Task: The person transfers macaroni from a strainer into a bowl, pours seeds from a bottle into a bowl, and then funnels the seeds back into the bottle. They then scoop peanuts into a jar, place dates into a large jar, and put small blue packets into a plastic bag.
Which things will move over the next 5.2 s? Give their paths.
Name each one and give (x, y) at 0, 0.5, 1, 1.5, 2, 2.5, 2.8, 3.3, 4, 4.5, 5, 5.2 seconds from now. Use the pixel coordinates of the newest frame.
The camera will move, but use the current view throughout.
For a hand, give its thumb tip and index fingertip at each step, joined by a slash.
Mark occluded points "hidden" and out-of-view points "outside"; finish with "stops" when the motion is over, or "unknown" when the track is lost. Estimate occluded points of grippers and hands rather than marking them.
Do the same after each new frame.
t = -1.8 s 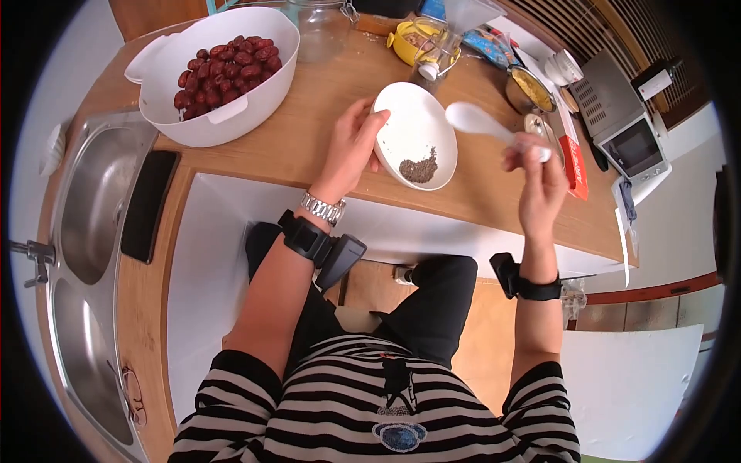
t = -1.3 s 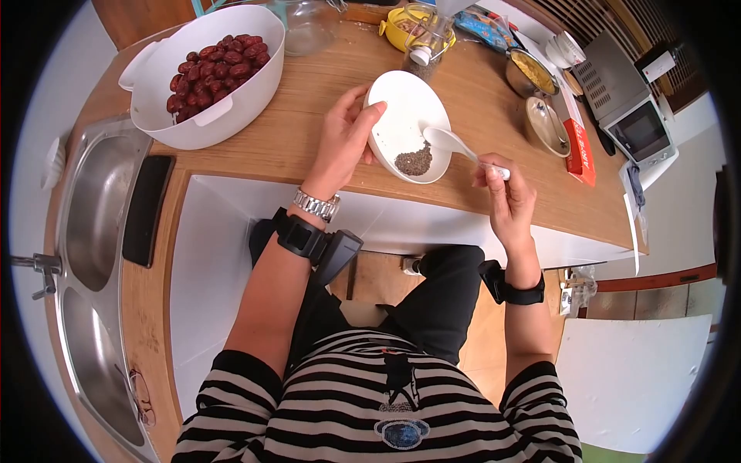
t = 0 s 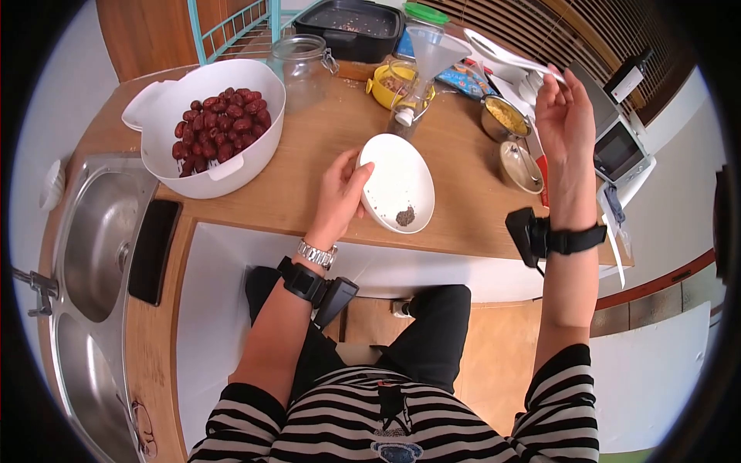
white shallow bowl: (396, 183) (395, 182) (395, 183) (394, 182) (394, 182) (396, 182) (396, 182) (371, 165) outside outside outside outside
white soup spoon: (504, 54) (520, 46) (441, 192) (412, 213) (457, 152) (481, 37) (500, 91) (470, 194) (464, 196) stops
left hand: (372, 165)/(369, 153) (369, 164)/(367, 154) (370, 164)/(368, 154) (370, 164)/(368, 152) (369, 165)/(368, 152) (369, 166)/(365, 153) (367, 166)/(364, 154) (327, 146)/(334, 142) outside outside outside outside
right hand: (568, 76)/(552, 70) (567, 79)/(548, 62) (469, 195)/(463, 193) (467, 201)/(450, 205) (523, 146)/(505, 145) (533, 45)/(515, 40) (557, 129)/(538, 114) (509, 199)/(499, 193) stops

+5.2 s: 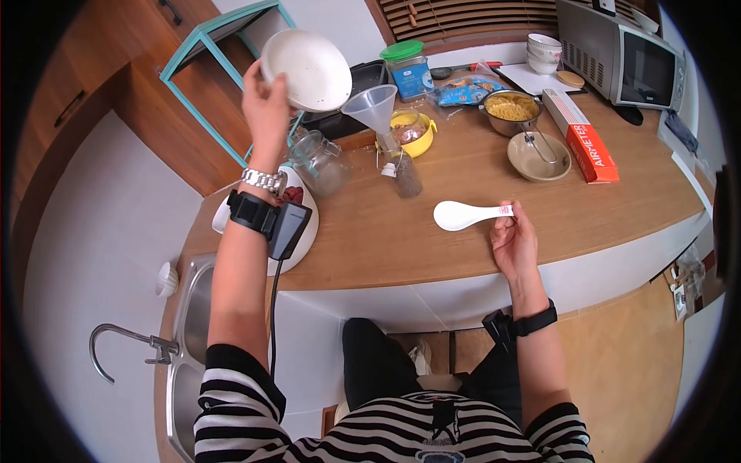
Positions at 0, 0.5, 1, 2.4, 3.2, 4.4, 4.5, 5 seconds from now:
white shallow bowl: (307, 71) (349, 209) (402, 233) (401, 231) (401, 231) (402, 232) (407, 223) (454, 165)
white soup spoon: (468, 214) (470, 212) (452, 220) (404, 239) (404, 239) (404, 239) (407, 232) (462, 167)
swing-top glass bottle: (402, 169) (402, 169) (402, 169) (412, 164) (466, 113) (460, 105) stops
clear plastic funnel: (372, 108) (372, 108) (372, 108) (390, 100) (460, 54) (453, 64) stops
left hand: (287, 76)/(270, 62) (304, 216)/(320, 207) (368, 240)/(376, 235) unknown
right hand: (519, 204)/(504, 205) (519, 203)/(504, 203) (501, 206)/(486, 208) (388, 139)/(411, 130) (446, 88)/(463, 85) (433, 160)/(445, 173) (435, 149)/(445, 165) (473, 104)/(472, 120)

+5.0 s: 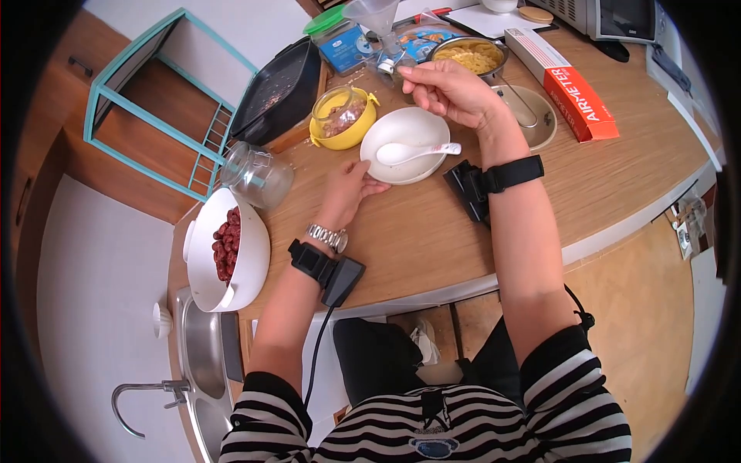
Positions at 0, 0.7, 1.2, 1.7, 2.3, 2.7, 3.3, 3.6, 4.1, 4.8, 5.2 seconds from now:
white shallow bowl: (405, 146) (419, 124) stops
white soup spoon: (411, 152) (414, 130) (415, 131) (415, 131) (412, 124) (409, 124) (412, 121) (411, 117) (409, 125) (402, 147) (402, 147)
yellow plastic bowl: (343, 120) (343, 120) (343, 122) (338, 134) (338, 185) stops
small round glass jar: (340, 111) (340, 111) (340, 111) (335, 124) (336, 177) (331, 178) (334, 177) (331, 175) (318, 152) (321, 171) (325, 179)
left hand: (367, 160)/(376, 166) (374, 136)/(385, 146) (328, 132)/(342, 136) (321, 145)/(332, 142) (316, 210)/(332, 215) (335, 192)/(291, 162) (345, 186)/(310, 149) (341, 177)/(305, 148) (291, 142)/(275, 126) (274, 162)/(303, 153) (291, 175)/(307, 165)
right hand: (405, 69)/(408, 91) (397, 75)/(401, 92) (427, 120)/(430, 110) (432, 138)/(434, 114) (431, 135)/(434, 109) (422, 123)/(430, 111) (431, 129)/(435, 108) (432, 129)/(435, 112) (350, 131)/(350, 104) (336, 185)/(314, 130) (319, 162)/(332, 155)

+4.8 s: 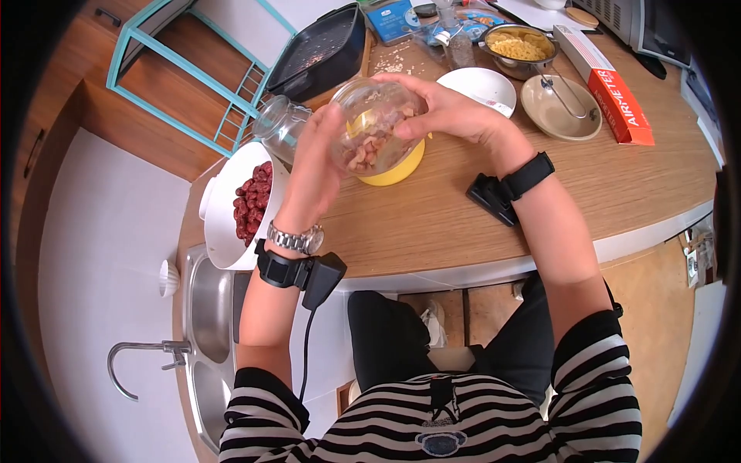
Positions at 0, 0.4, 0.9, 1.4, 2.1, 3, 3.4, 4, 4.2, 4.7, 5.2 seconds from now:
white soup spoon: (491, 106) (491, 106) (491, 106) (491, 106) (491, 106) (491, 106) (491, 106) (491, 106) (491, 106) (442, 93) (465, 92)
yellow plastic bowl: (386, 148) (386, 148) (386, 148) (386, 148) (386, 148) (387, 147) (398, 187) (405, 198) (409, 198) stops
small round glass jar: (376, 126) (378, 135) (379, 130) (370, 122) (368, 100) (314, 117) (331, 123) (372, 129) (374, 131) stops
left hand: (334, 105)/(359, 104) (350, 121)/(361, 119) (337, 101)/(371, 115) (325, 93)/(358, 109) (318, 86)/(352, 85) (276, 111)/(307, 107) (300, 119)/(317, 116) (347, 132)/(354, 128) (349, 133)/(355, 126) (349, 133)/(359, 129) (344, 130)/(353, 127)
right hand: (396, 139)/(373, 83) (382, 112)/(386, 112) (383, 105)/(398, 129) (387, 87)/(402, 132) (392, 125)/(379, 66) (403, 144)/(421, 149) (420, 173)/(439, 178) (420, 174)/(441, 182) (421, 170)/(442, 181) (434, 75)/(444, 80) (483, 108)/(491, 93)

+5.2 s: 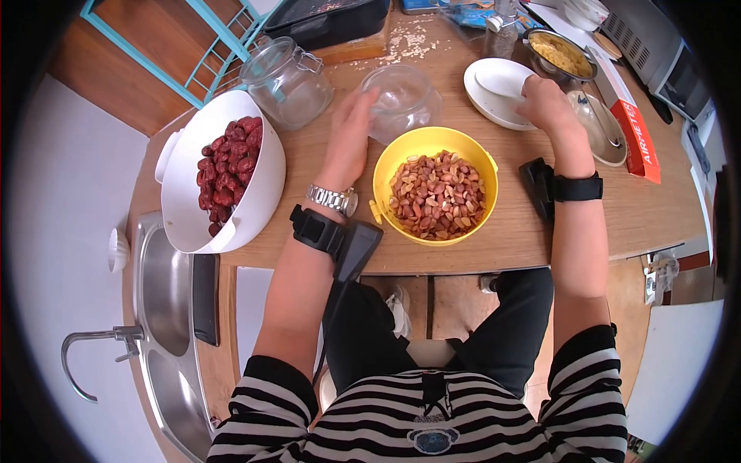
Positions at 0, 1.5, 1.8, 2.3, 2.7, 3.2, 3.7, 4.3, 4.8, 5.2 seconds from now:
white soup spoon: (507, 84) (474, 103) (450, 127) (441, 158) (440, 156) (441, 63) (429, 55) (434, 153) (432, 135) (422, 53)
left hand: (370, 91)/(376, 91) (387, 151)/(374, 102) (393, 145)/(374, 99) (403, 118)/(378, 85) (407, 117)/(381, 82) (405, 117)/(377, 76) (404, 117)/(376, 75) (407, 115)/(376, 75) (407, 116)/(379, 73) (404, 110)/(380, 75)
right hand: (519, 106)/(529, 93) (497, 62)/(484, 61) (466, 86)/(454, 96) (446, 121)/(439, 133) (442, 106)/(438, 121) (477, 29)/(461, 37) (453, 29)/(437, 35) (428, 113)/(426, 125) (441, 77)/(435, 94) (468, 22)/(450, 31)

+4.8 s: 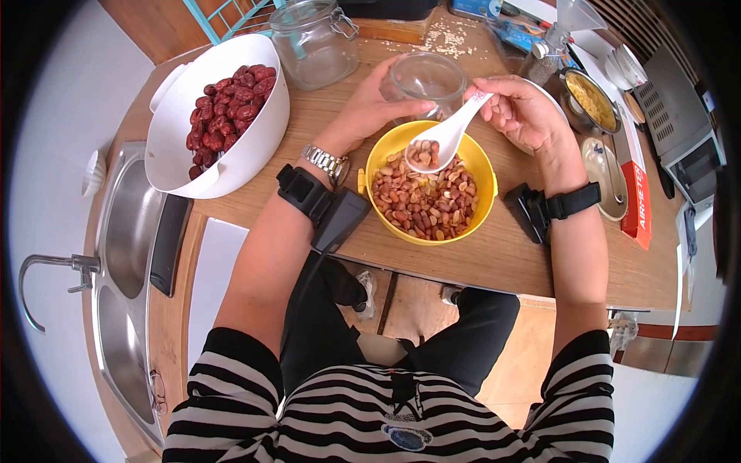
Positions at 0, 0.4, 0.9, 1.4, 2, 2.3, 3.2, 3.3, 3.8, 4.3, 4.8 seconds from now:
white soup spoon: (446, 135) (461, 54) (459, 45) (474, 149) (441, 149) (449, 135) (479, 55) (475, 57) (470, 65) (434, 145) (436, 141)
left hand: (433, 109)/(416, 59) (432, 101)/(415, 61) (431, 101)/(411, 63) (433, 102)/(415, 61) (430, 105)/(406, 63) (415, 142)/(397, 70) (413, 127)/(403, 68) (414, 127)/(404, 68) (416, 127)/(407, 69) (413, 126)/(406, 70) (415, 127)/(395, 70)
right hand: (479, 82)/(467, 96) (523, 40)/(502, 42) (506, 46)/(489, 40) (473, 99)/(471, 115) (465, 95)/(458, 109) (483, 79)/(473, 94) (531, 38)/(513, 41) (519, 40)/(503, 43) (517, 44)/(500, 41) (455, 109)/(448, 121) (475, 88)/(461, 101)

